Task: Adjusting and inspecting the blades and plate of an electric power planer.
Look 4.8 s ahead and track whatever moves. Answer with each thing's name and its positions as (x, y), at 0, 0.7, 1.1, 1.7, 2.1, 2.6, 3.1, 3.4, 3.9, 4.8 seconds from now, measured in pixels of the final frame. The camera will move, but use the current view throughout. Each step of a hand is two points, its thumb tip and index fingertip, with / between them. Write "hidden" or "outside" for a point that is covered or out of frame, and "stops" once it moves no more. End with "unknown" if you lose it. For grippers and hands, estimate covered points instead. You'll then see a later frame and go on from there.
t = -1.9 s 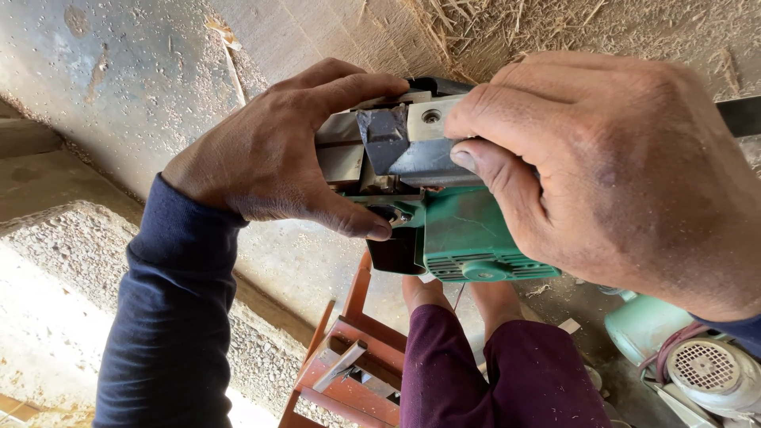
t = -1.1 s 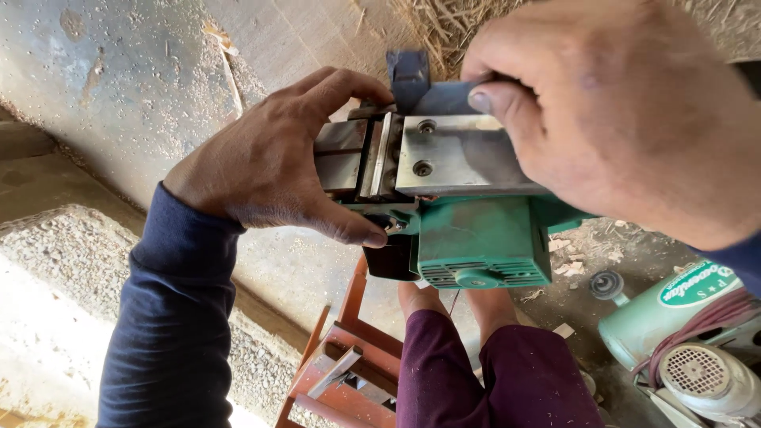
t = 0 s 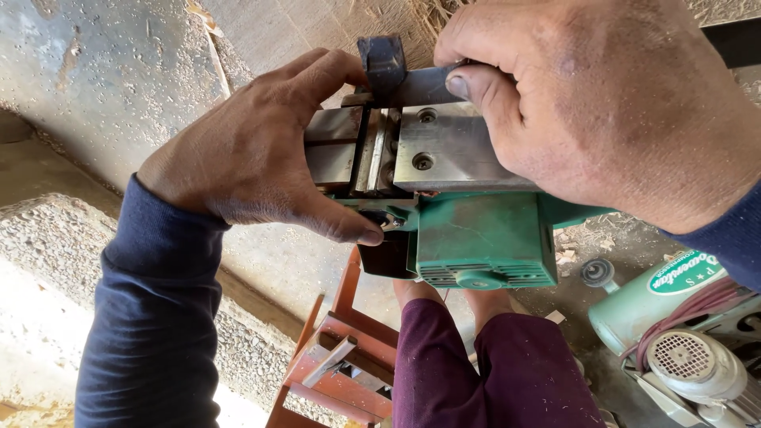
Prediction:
green electric planer: (458, 196) (456, 195) (457, 196) (459, 195) (458, 195) (459, 198) (451, 204) (451, 204) (447, 208) (447, 212)
steel straightedge with taped end: (430, 86) (434, 88) (428, 85) (432, 90) (429, 86) (431, 85) (428, 157) (417, 156) (423, 163) (417, 164)
left hand: (372, 235)/(378, 85) (370, 234)/(384, 86) (369, 236)/(380, 79) (372, 237)/(376, 81) (372, 240)/(390, 84) (372, 235)/(385, 70) (370, 232)/(390, 82) (369, 229)/(398, 79) (370, 227)/(387, 86) (367, 233)/(383, 85)
right hand: (458, 79)/(463, 72) (458, 86)/(467, 76) (451, 91)/(464, 72) (460, 81)/(462, 73) (453, 90)/(465, 71) (455, 92)/(469, 73) (464, 140)/(460, 122) (449, 151)/(449, 134) (454, 149)/(455, 142) (450, 162)/(454, 144)

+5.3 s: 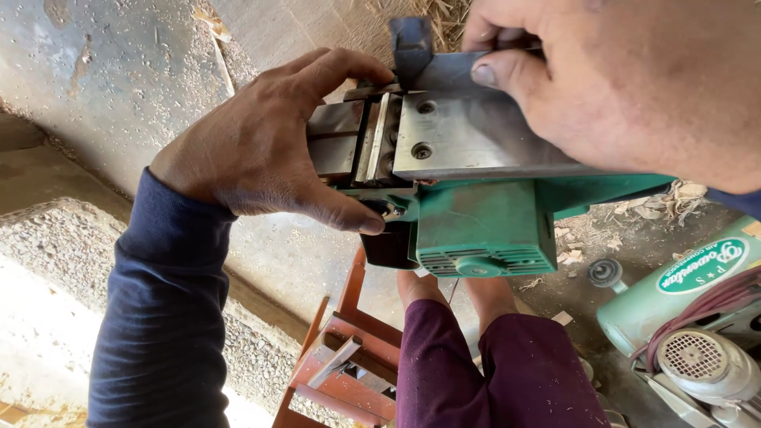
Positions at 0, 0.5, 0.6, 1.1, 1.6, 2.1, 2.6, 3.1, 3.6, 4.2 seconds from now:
green electric planer: (458, 184) (466, 184) (462, 185) (457, 185) (445, 194) (446, 196) (447, 200) (431, 173) (407, 176) (375, 180)
steel straightedge with taped end: (454, 71) (432, 70) (430, 73) (431, 81) (413, 154) (413, 149) (415, 155) (607, 17) (542, 47) (542, 47)
L-shaped socket wrench: hidden hidden hidden hidden hidden hidden hidden outside outside (303, 26)
left hand: (373, 223)/(385, 77) (377, 232)/(381, 72) (377, 231)/(382, 76) (372, 225)/(378, 76) (370, 227)/(396, 70) (369, 226)/(395, 69) (371, 230)/(388, 75) (333, 234)/(344, 93) (316, 231)/(312, 100) (320, 225)/(322, 94)
right hand: (476, 69)/(477, 56) (453, 74)/(458, 71) (452, 76)/(463, 75) (461, 82)/(467, 74) (447, 138)/(447, 123) (441, 140)/(425, 123) (450, 149)/(437, 133) (513, 23)/(498, 12) outside (329, 73)/(346, 58)

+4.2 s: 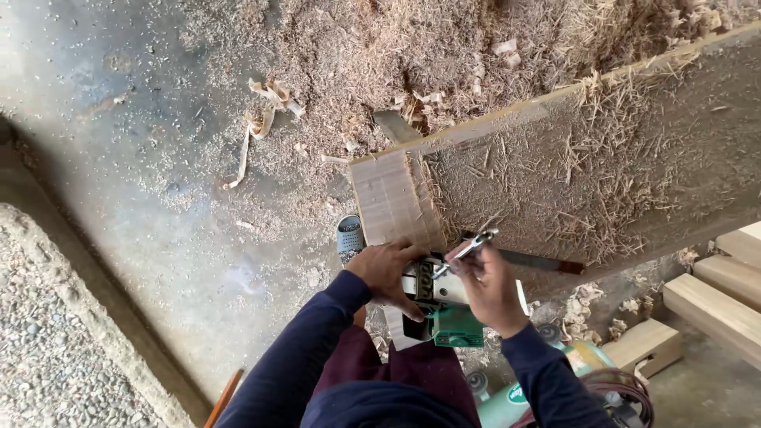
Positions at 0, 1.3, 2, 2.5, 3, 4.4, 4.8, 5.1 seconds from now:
green electric planer: (442, 304) (486, 309) (486, 309) (486, 309) (486, 309) (464, 306) stops
L-shaped socket wrench: (466, 251) (458, 244) hidden hidden hidden (520, 239) (508, 257) (521, 250)
left hand: (419, 321)/(425, 252) (461, 242)/(444, 219) (429, 240)/(436, 231) (445, 236)/(432, 231) (460, 234)/(435, 232) (444, 269)/(434, 213) (414, 317)/(423, 246) (418, 316)/(423, 245)
right hand: (459, 262)/(458, 254) (431, 252)/(431, 241) (391, 254)/(390, 250) unknown

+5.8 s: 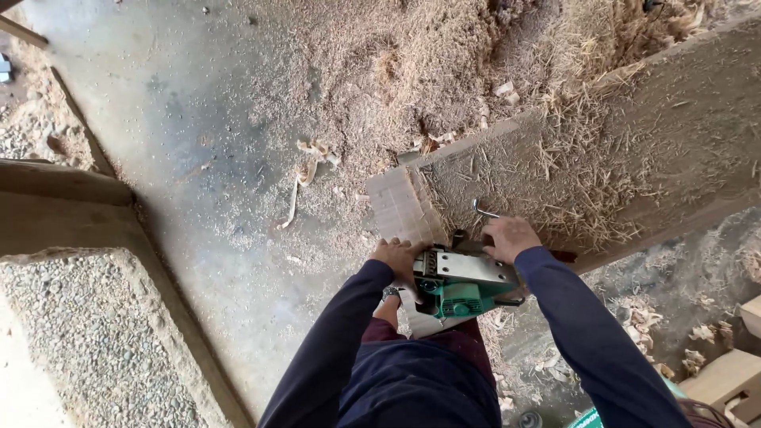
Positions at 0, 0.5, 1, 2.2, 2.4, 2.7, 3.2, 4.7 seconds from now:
green electric planer: (458, 283) (455, 285) (453, 284) (449, 286) (450, 290) (453, 291) (455, 289) (433, 287)
steel straightedge with taped end: (514, 251) (501, 254) (514, 258) (526, 280) (518, 277) (518, 277) (527, 272) (519, 267)
L-shaped socket wrench: (489, 213) (489, 213) (489, 213) (489, 213) (489, 213) (489, 213) (489, 213) (415, 248)
right hand: (482, 252)/(486, 238) (471, 249)/(463, 237) (459, 253)/(452, 247) (470, 271)/(466, 264) (464, 272)/(458, 264) (463, 274)/(454, 264) (472, 262)/(464, 255) (430, 253)/(431, 247)

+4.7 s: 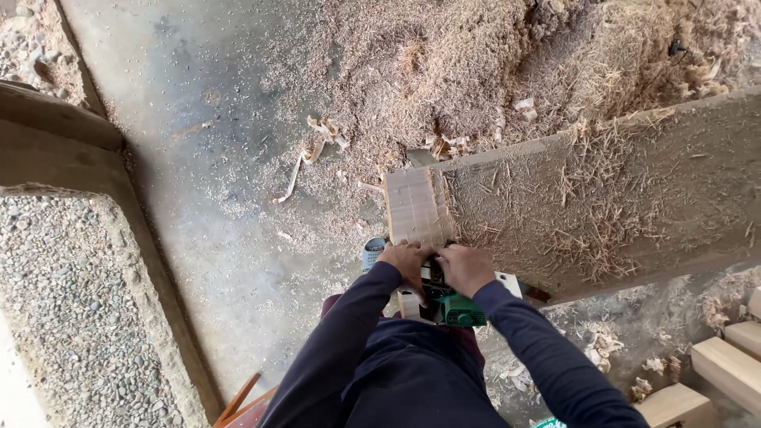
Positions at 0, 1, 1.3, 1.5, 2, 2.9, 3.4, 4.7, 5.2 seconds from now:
right hand: (437, 262)/(438, 255) (437, 259)/(437, 254) (443, 252)/(442, 248) (446, 264)/(437, 256) (444, 265)/(442, 257) (439, 274)/(436, 266) (442, 268)/(437, 261) (434, 273)/(434, 265) (444, 247)/(449, 241)

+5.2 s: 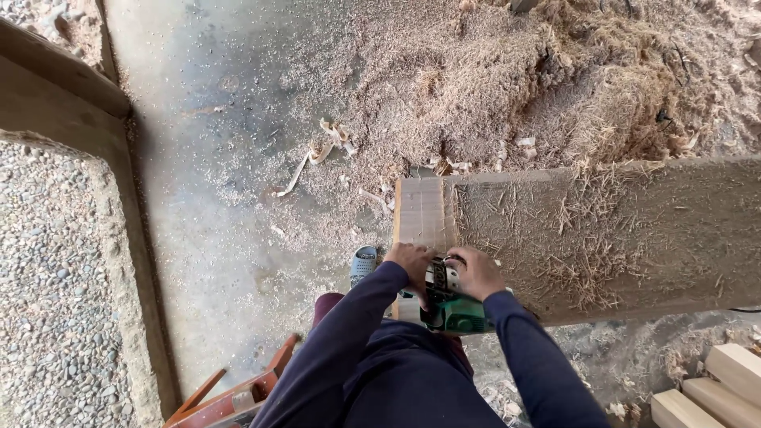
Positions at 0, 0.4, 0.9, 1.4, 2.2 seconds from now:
L-shaped socket wrench: (451, 262) (441, 262) (438, 270) (436, 273) (463, 258)
right hand: (449, 259)/(452, 255) (442, 264)/(440, 257) (445, 269)/(441, 262) (441, 277)/(434, 269) (463, 259)/(461, 253)

